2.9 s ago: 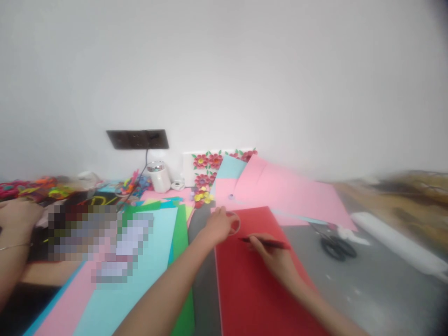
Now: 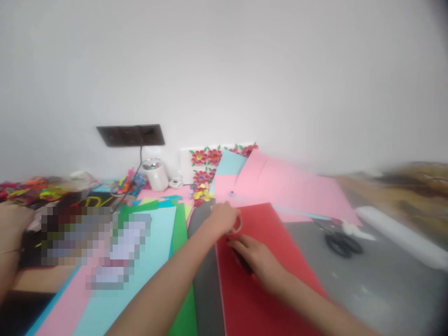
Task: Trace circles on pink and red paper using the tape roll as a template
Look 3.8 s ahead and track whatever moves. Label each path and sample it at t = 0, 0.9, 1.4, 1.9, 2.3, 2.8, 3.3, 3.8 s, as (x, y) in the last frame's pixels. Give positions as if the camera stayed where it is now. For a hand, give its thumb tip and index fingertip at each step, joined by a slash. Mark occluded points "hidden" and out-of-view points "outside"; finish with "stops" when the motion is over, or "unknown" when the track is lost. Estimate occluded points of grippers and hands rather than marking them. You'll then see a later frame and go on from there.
thin white tape roll: (232, 221) (229, 224) (227, 225) (226, 222) (226, 222) (228, 221) (219, 212) (234, 216)
red and black pen: (240, 257) (206, 202) (203, 207) (210, 195) (225, 190) (273, 187) (308, 263) (308, 263)
right hand: (241, 262)/(226, 252) (210, 213)/(211, 211) (208, 217)/(209, 214) (211, 204)/(214, 203) (223, 196)/(225, 198) (263, 189)/(258, 193) (294, 268)/(292, 245) (292, 259)/(290, 244)

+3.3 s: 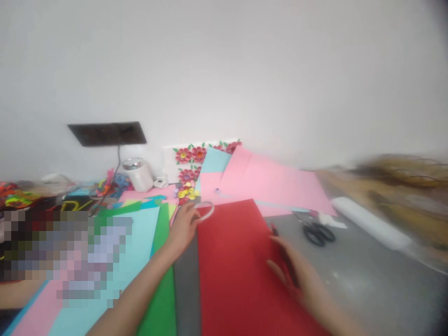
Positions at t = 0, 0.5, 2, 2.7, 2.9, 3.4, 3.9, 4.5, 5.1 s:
thin white tape roll: (202, 212) (217, 216) (245, 214) stops
red and black pen: (286, 257) (286, 257) (284, 232) (252, 188) (247, 189) (255, 189) (271, 196) (276, 202) (281, 234)
left hand: (197, 219)/(200, 222) (212, 226)/(215, 229) (246, 228)/(251, 213) (246, 228)/(251, 216) (248, 233)/(254, 214) (245, 231)/(253, 215) (245, 233)/(254, 218) (248, 226)/(251, 220) (252, 222)/(253, 220)
right hand: (273, 262)/(271, 240) (271, 254)/(270, 239) (271, 221)/(267, 215) (248, 187)/(248, 192) (243, 188)/(243, 191) (251, 189)/(253, 195) (264, 194)/(266, 201) (270, 204)/(271, 202) (269, 230)/(271, 229)

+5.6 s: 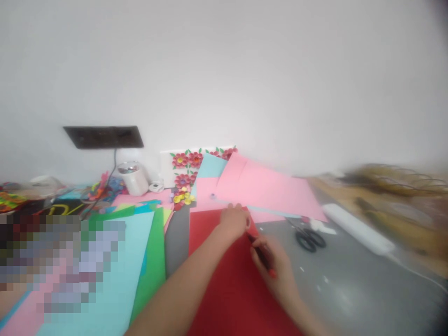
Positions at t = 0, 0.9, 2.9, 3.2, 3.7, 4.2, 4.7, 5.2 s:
thin white tape roll: (240, 221) (240, 221) hidden (238, 221) (238, 221) (238, 221) (211, 252) (208, 260)
red and black pen: (261, 254) (255, 250) (210, 202) (219, 194) (241, 193) (278, 232) (277, 241) (275, 243)
left hand: (245, 226)/(246, 226) (245, 229)/(245, 224) (251, 223)/(249, 214) (248, 229)/(248, 217) (244, 232)/(247, 219) (242, 229)/(242, 226) (198, 269)/(209, 269) (193, 280)/(204, 279)
right hand: (254, 250)/(253, 249) (245, 245)/(241, 243) (215, 209)/(212, 208) (219, 199)/(220, 197) (240, 194)/(243, 192) (274, 224)/(278, 238) (268, 238)/(267, 247) (264, 242)/(266, 255)

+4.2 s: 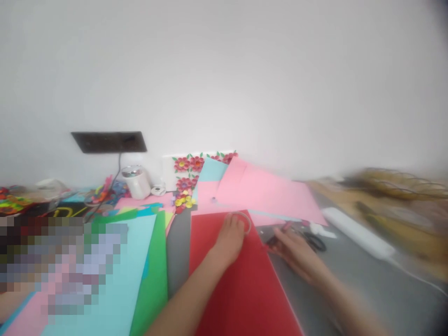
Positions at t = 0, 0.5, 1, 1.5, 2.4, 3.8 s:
thin white tape roll: (239, 224) (212, 255) (209, 263) stops
red and black pen: (279, 235) (277, 244) (275, 247) (273, 246) (230, 223) (217, 221)
left hand: (242, 233)/(243, 230) (200, 272)/(210, 272) (195, 283)/(206, 281) (203, 281)/(208, 280) (212, 277)/(216, 261) (217, 281)/(223, 259)
right hand: (274, 227)/(278, 241) (269, 241)/(268, 250) (265, 245)/(266, 258) (264, 241)/(267, 256) (225, 218)/(228, 227) (212, 222)/(217, 228)

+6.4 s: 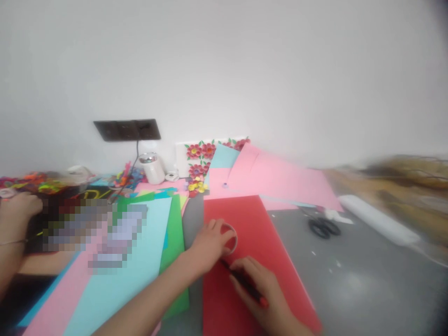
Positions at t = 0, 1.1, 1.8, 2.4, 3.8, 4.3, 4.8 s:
red and black pen: (244, 282) (236, 299) (214, 283) (299, 237) (200, 211) (234, 200) (285, 223)
left hand: (226, 250)/(234, 237) (228, 249)/(233, 237) (228, 249)/(234, 234) (224, 256)/(233, 242) (236, 252)/(237, 236) (233, 252)/(236, 238) (231, 257)/(230, 251)
right hand: (236, 277)/(231, 275) (230, 286)/(219, 274) (220, 277)/(210, 267) (286, 240)/(284, 241) (201, 216)/(201, 215) (229, 201)/(233, 202) (278, 224)/(279, 225)

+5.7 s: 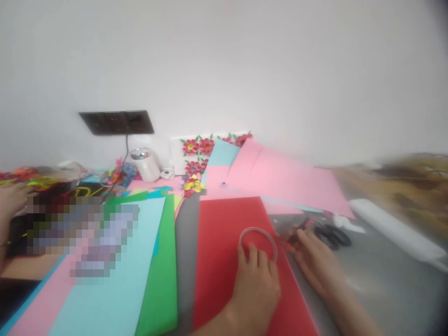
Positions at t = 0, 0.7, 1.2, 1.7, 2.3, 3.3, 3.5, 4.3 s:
red and black pen: (298, 235) (285, 213) (266, 205) (267, 206) (296, 217) (324, 262) (330, 273) (303, 316)
left hand: (270, 278)/(268, 264) (268, 260)/(261, 240) (270, 261)/(266, 242) (268, 258)/(266, 237) (269, 259)/(267, 238) (268, 258)/(267, 246) (268, 258)/(267, 244) (266, 259)/(268, 250)
right hand: (297, 229)/(294, 228) (276, 210)/(279, 213) (259, 205)/(261, 207) (261, 207)/(265, 209) (285, 215)/(289, 219) (309, 261)/(311, 256) (313, 262)/(310, 262) (291, 307)/(285, 298)

